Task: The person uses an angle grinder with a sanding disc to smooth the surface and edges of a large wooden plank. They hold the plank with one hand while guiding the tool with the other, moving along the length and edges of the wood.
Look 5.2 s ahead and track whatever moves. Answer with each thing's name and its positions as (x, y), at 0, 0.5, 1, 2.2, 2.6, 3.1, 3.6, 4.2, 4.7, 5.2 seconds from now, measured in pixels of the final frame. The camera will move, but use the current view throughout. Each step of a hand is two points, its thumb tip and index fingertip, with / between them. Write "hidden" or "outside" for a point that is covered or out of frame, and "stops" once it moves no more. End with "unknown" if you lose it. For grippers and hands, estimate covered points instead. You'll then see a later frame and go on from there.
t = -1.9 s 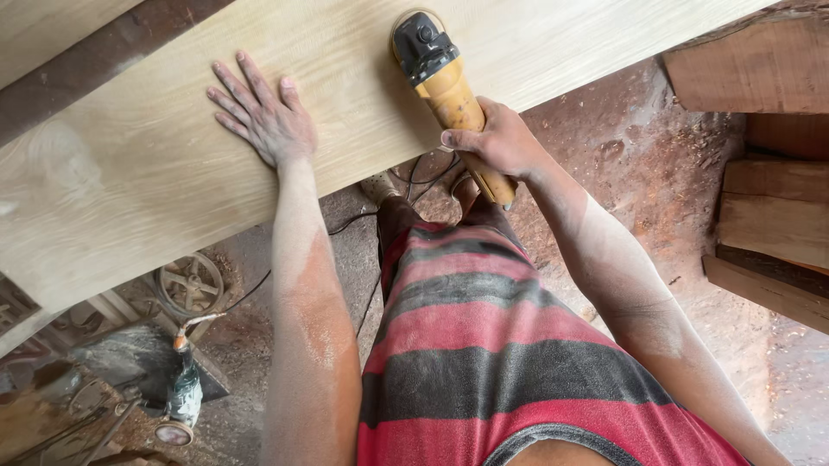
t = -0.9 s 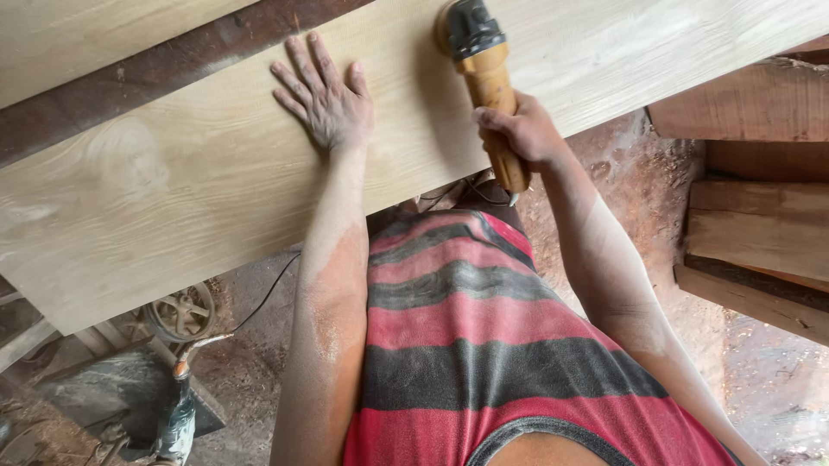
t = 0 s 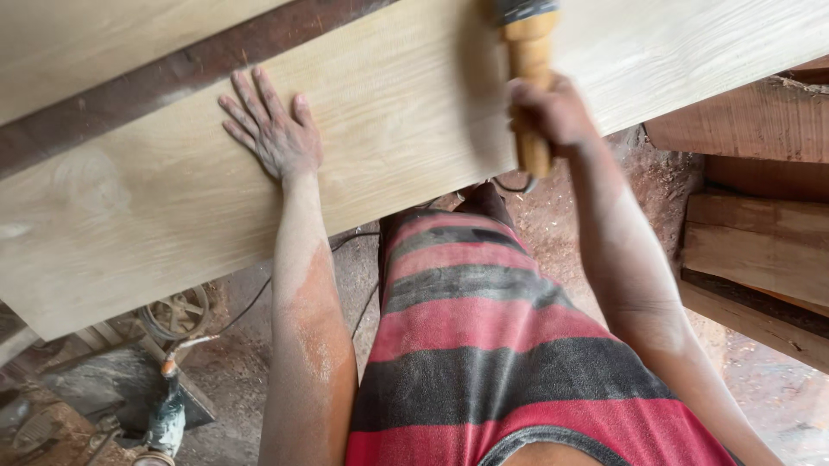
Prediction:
yellow angle grinder with sanding disc: (530, 62) (520, 57) (548, 33) outside (499, 98) (555, 83) (486, 129) (592, 94) (480, 147) (484, 161)
right hand: (512, 86)/(513, 88) (505, 84)/(508, 80) (528, 51)/(531, 57) (622, 10)/(612, 20) (490, 127)/(491, 122) (538, 106)/(542, 104) (477, 158)/(480, 142) (572, 116)/(573, 116) (479, 176)/(478, 161) (473, 182)/(475, 180)

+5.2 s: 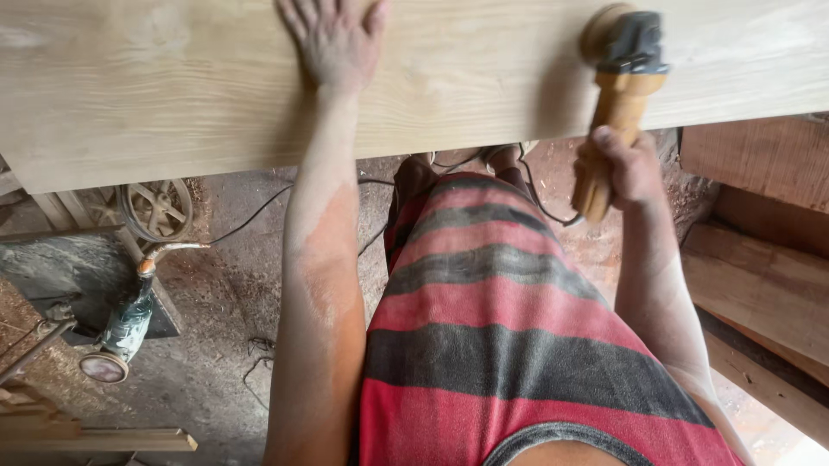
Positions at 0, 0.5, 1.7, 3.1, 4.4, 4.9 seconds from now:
yellow angle grinder with sanding disc: (620, 107) (457, 87) (637, 82) (509, 65) (476, 46) (501, 42)
right hand: (601, 128)/(596, 129) (444, 116)/(456, 109) (622, 94)/(618, 96) (492, 86)/(499, 92) (464, 76)/(469, 80) (486, 64)/(492, 68)

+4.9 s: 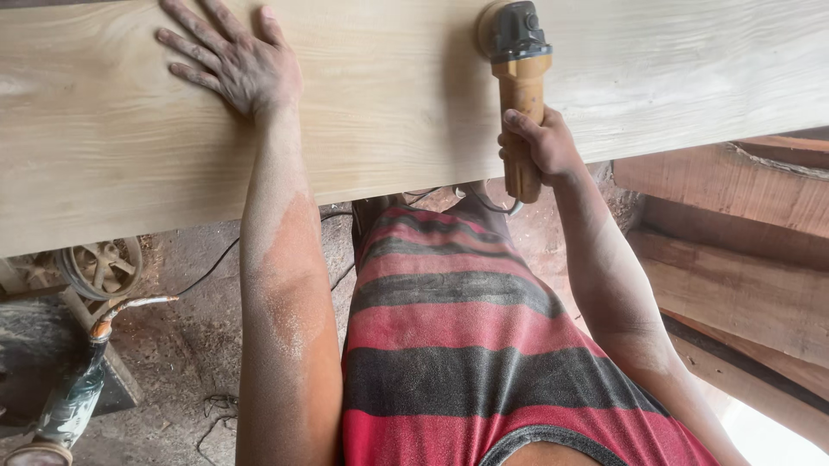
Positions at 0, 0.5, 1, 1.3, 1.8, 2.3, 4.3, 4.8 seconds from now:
yellow angle grinder with sanding disc: (521, 93) (591, 84) (526, 68) (473, 63) (614, 51) (466, 47) (476, 127) (564, 141)
left hand: (265, 6)/outside outside stops
right hand: (509, 111)/(510, 115) (580, 100)/(573, 108) (512, 91)/(510, 96) (467, 88)/(468, 91) (602, 64)/(587, 76) (461, 75)/(463, 78) (468, 152)/(470, 144) (553, 158)/(545, 155)

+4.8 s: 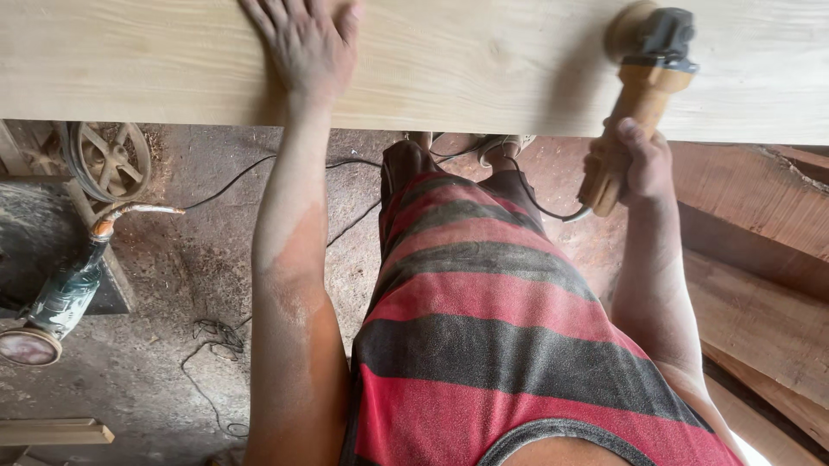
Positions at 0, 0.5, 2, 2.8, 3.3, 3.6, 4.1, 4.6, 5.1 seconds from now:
yellow angle grinder with sanding disc: (640, 104) (486, 86) (570, 169) (430, 111) (472, 121) (394, 107) (491, 127) (394, 104) (474, 97)
left hand: (357, 9)/outside (337, 73)/(273, 37) outside outside outside outside outside outside outside
right hand: (624, 120)/(612, 118) (483, 123)/(487, 104) (549, 182)/(548, 175) (407, 132)/(420, 123) (448, 136)/(453, 136) (376, 132)/(391, 119) (468, 139)/(469, 139) (379, 130)/(393, 118) (448, 112)/(450, 115)

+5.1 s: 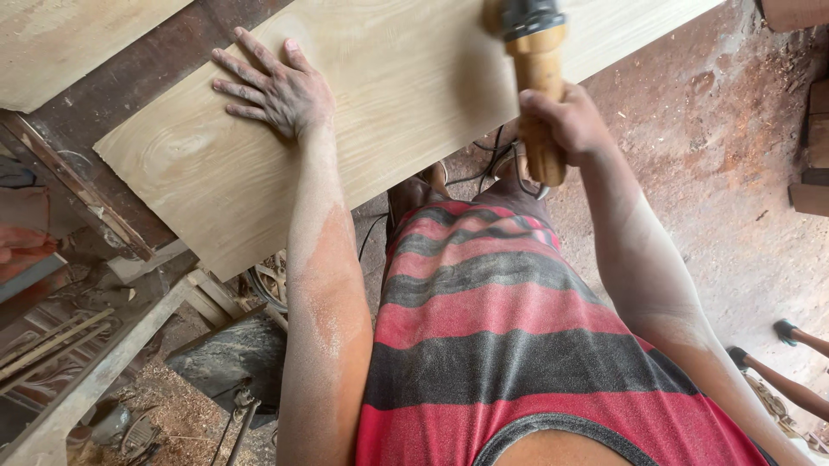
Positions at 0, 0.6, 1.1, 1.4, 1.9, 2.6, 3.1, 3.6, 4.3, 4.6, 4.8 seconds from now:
yellow angle grinder with sanding disc: (538, 70) (522, 56) (440, 107) (485, 70) (430, 67) (502, 32) (551, 32) (455, 87) (462, 137) (541, 101) (590, 81)
right hand: (522, 96)/(523, 97) (509, 80)/(512, 81) (442, 141)/(449, 125) (476, 100)/(481, 94) (425, 96)/(430, 88) (489, 57)/(494, 60) (533, 54)/(530, 62) (452, 112)/(458, 101) (466, 166)/(471, 145) (531, 130)/(535, 116) (577, 104)/(578, 97)

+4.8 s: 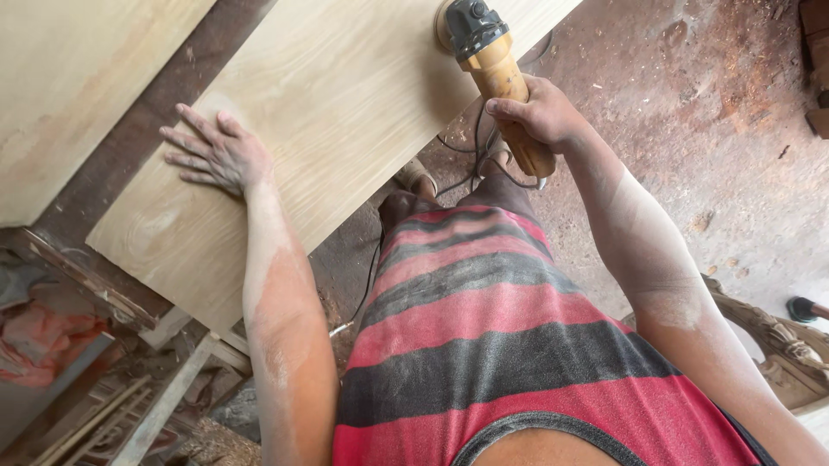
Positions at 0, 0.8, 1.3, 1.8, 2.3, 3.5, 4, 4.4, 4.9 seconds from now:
yellow angle grinder with sanding disc: (499, 80) outside (654, 6) (591, 40) (618, 17) outside outside outside outside
left hand: (222, 112)/(177, 106) (407, 25)/(352, 3) (394, 28)/(349, 10) (381, 36)/(355, 17) (404, 47)/(359, 22) outside unknown
right hand: (490, 106)/(496, 96) outside (653, 28)/(648, 24) (584, 74)/(580, 65) (616, 48)/(612, 34) outside outside outside outside

